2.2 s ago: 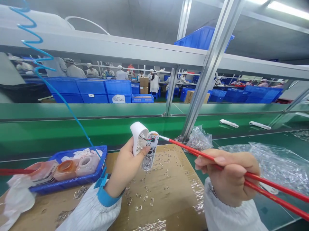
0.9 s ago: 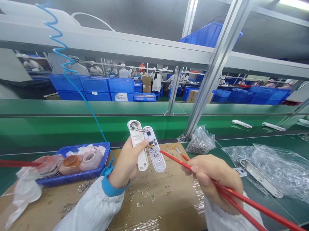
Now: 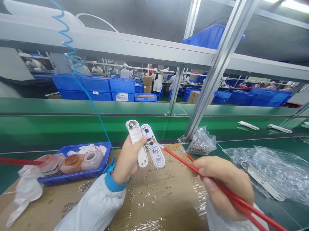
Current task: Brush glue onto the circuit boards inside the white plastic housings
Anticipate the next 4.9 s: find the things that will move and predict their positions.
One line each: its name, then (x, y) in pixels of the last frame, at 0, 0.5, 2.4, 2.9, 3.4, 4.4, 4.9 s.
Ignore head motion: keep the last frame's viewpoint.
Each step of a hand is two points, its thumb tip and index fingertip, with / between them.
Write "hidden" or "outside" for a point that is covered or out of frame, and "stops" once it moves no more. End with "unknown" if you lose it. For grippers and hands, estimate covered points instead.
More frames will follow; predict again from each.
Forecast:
pair of red-handled brushes: (222, 187) (204, 189) (108, 157) (111, 198) (110, 196) (119, 194) (166, 168)
left hand: (149, 134)/(145, 130) (151, 137)/(146, 133) outside (3, 133)/outside (11, 131)/outside (16, 130)/outside unknown
right hand: (206, 177)/(200, 176) (189, 174)/(183, 182) (98, 153)/(96, 155) (103, 186)/(102, 194) (107, 184)/(105, 192) (110, 189)/(113, 195) (162, 164)/(153, 159)

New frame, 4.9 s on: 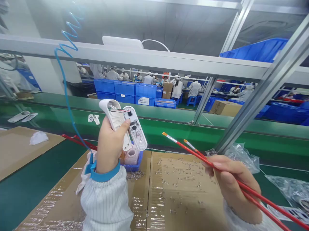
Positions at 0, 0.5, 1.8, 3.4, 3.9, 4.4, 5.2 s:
pair of red-handled brushes: (232, 180) (245, 200) outside hidden hidden (257, 179) (257, 184)
white plastic housing with circuit board: (140, 133) (184, 139) (224, 135) (260, 149) stops
white plastic housing with circuit board: (94, 119) (94, 119) (94, 119) hidden hidden (168, 117) (219, 169)
right hand: (222, 175)/(215, 168) (243, 204)/(235, 200) outside/(308, 165) unknown

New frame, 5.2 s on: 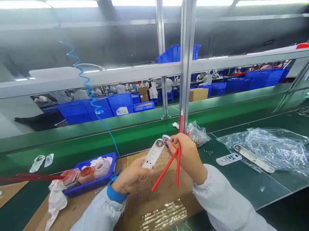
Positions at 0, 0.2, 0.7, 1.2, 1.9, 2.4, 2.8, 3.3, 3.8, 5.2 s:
pair of red-handled brushes: (178, 151) (178, 152) (182, 153) (201, 171) (196, 165) (190, 162) (166, 168) (157, 171) (152, 173) (196, 144)
white plastic housing with circuit board: (156, 151) (156, 151) (158, 149) (143, 145) (142, 147) (137, 147) (132, 146) (130, 147) (127, 146) (149, 153)
left hand: (158, 172)/(162, 158) (159, 161)/(160, 156) (165, 154)/(163, 146) (152, 145)/(149, 138) (153, 147)/(152, 142) (149, 144)/(147, 139) (143, 142)/(138, 138) (141, 146)/(135, 142) (137, 142)/(133, 138) (153, 153)/(149, 146)
right hand: (170, 141)/(174, 146) (169, 143)/(174, 147) (170, 145)/(174, 147) (194, 163)/(192, 164) (192, 160)/(188, 162) (181, 151)/(181, 155) (157, 158)/(160, 162) (151, 159)/(155, 163) (148, 169)/(145, 167) (222, 150)/(202, 153)

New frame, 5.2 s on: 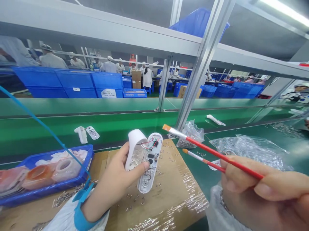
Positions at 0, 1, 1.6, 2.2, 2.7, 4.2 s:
pair of red-handled brushes: (237, 168) (222, 187) (196, 189) (220, 177) (233, 164) (264, 154)
white plastic housing with circuit board: (144, 159) (141, 159) (140, 158) (140, 155) (142, 136) (142, 128)
white plastic housing with circuit board: (86, 133) (86, 133) (86, 133) (86, 133) hidden (148, 124)
left hand: (149, 159)/(142, 146) (146, 147)/(143, 141) (143, 142)/(142, 138) (143, 141)/(142, 138) (140, 126)/(141, 125) (152, 120)/(150, 120)
right hand: outside/(262, 194) (233, 214)/(217, 208) (196, 194)/(188, 205) (241, 197)/(225, 188) (208, 152)/(201, 153) (229, 138)/(225, 137)

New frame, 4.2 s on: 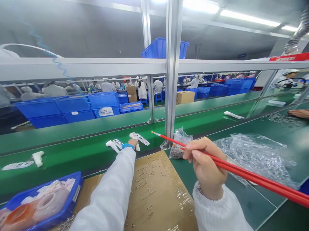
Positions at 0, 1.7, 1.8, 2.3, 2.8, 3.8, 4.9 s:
pair of red-handled brushes: (222, 165) hidden (156, 196) (164, 194) (136, 198) (164, 192) (164, 206)
white plastic housing with circuit board: (138, 139) (105, 167) (105, 167) (103, 169) (92, 177) (104, 177) (113, 193)
left hand: (143, 134)/(142, 134) (108, 159)/(113, 149) (108, 159)/(113, 149) (112, 161)/(112, 150) (110, 169)/(110, 162) (117, 170)/(119, 162) (123, 187)/(121, 180)

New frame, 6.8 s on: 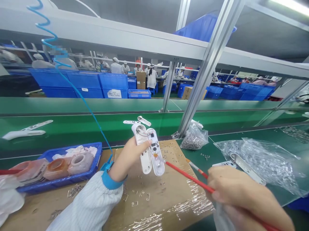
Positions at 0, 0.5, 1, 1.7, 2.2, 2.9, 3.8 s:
pair of red-handled brushes: (212, 186) (252, 148) (265, 141) (192, 147) (184, 154) (180, 181) (186, 175)
white plastic housing with circuit board: (150, 150) (152, 137) stops
white plastic housing with circuit board: (138, 121) (138, 121) (141, 119) (157, 122) (159, 153) (142, 137) (132, 133)
left hand: (153, 139)/(153, 137) (129, 118)/(126, 113) (159, 120)/(157, 117) (159, 121)/(158, 118) (172, 158)/(171, 158) (147, 137)/(144, 130) (133, 131)/(127, 128)
right hand: (233, 207)/(218, 211) (254, 148)/(248, 146) (255, 141)/(254, 136) (185, 133)/(184, 137) (178, 143)/(182, 147) (177, 167)/(168, 166) (179, 167)/(174, 168)

